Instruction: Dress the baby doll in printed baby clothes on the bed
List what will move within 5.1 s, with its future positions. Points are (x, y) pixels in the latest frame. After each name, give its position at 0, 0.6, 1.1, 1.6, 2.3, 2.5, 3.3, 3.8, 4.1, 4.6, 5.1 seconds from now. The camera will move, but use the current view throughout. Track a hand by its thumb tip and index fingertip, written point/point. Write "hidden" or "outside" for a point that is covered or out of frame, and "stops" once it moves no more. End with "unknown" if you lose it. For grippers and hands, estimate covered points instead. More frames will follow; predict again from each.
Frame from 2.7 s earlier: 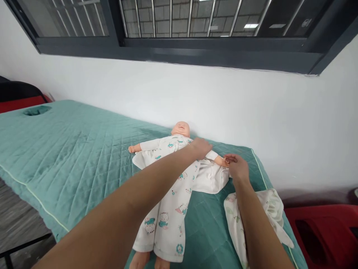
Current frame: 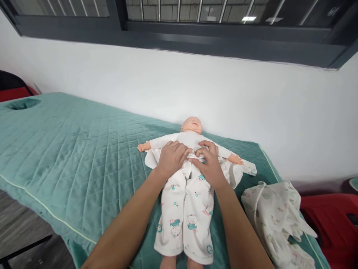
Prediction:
white pants with teal print: (186, 205) (185, 202) (186, 197) (187, 196) (186, 198) (186, 199) (186, 199) (188, 189) (187, 190) (185, 196) (184, 200)
left hand: (190, 149)/(185, 156) (178, 148)/(173, 158) (181, 159)/(179, 146) (189, 151)/(189, 144) (177, 164)/(172, 163) (173, 168)/(167, 167) (168, 172)/(171, 168) (172, 158)/(174, 159) (166, 168)/(170, 169) (166, 187)/(166, 188) (162, 207)/(163, 200)
right hand: (190, 158)/(196, 156) (190, 159)/(199, 166) (191, 157)/(197, 162) (194, 150)/(198, 156) (199, 158)/(203, 167) (203, 163)/(206, 171) (203, 175)/(208, 181) (203, 180)/(205, 178) (200, 179)/(206, 181) (203, 193)/(210, 202) (199, 206)/(199, 197)

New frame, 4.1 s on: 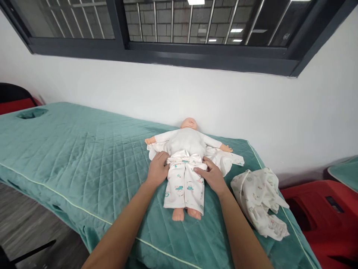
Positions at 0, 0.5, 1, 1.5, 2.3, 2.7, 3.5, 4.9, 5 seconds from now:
white pants with teal print: (185, 182) (183, 191) (179, 201) (178, 206) (175, 221) outside hidden hidden hidden
left hand: (167, 162)/(170, 162) (167, 175)/(167, 176) (164, 190)/(165, 185) (167, 192)/(172, 182) (173, 228)/(176, 192) (152, 268)/(169, 231) unknown
right hand: (195, 167)/(200, 170) (198, 178)/(203, 184) (194, 186)/(194, 181) (183, 241)/(186, 206) (184, 230)/(189, 213) (177, 265)/(188, 246) unknown

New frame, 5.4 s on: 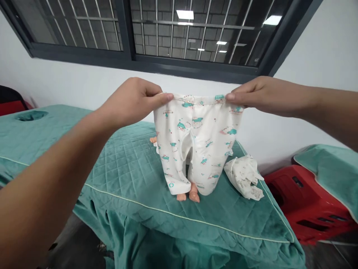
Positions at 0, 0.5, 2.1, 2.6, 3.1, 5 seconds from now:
baby doll: (189, 191) (189, 191) (177, 139) (141, 132) stops
white pants with teal print: (196, 138) (159, 114) (149, 162) (149, 162) (149, 162) (217, 188)
white baby shirt: (212, 155) (212, 155) (212, 155) (212, 155) (192, 150) (190, 161)
left hand: (171, 94)/(154, 108) (162, 82)/(163, 73) (168, 127)/(170, 134) (135, 124)/(136, 132) (142, 139)/(143, 141) (210, 192)/(199, 164)
right hand: (226, 96)/(219, 109) (153, 91)/(163, 88) (178, 120)/(182, 125) unknown

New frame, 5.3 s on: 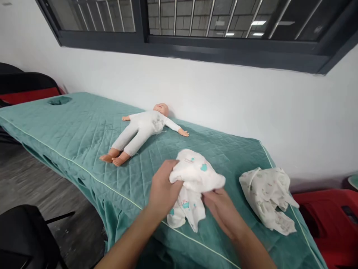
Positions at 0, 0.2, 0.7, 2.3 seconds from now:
white pants with teal print: (192, 187) (179, 174) (196, 168) (197, 190)
white baby shirt: (192, 183) (175, 164) (193, 164) (197, 190)
left hand: (178, 175)/(182, 166) (170, 167)/(176, 153) (193, 180)/(186, 159) (183, 169)/(187, 167)
right hand: (205, 180)/(201, 167) (194, 172)/(205, 142) (202, 164)/(201, 156) (205, 185)/(204, 172)

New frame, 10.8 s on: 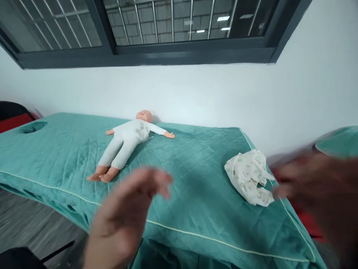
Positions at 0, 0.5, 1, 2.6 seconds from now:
cream printed baby garment: (249, 176) (249, 176) (249, 176) (201, 156)

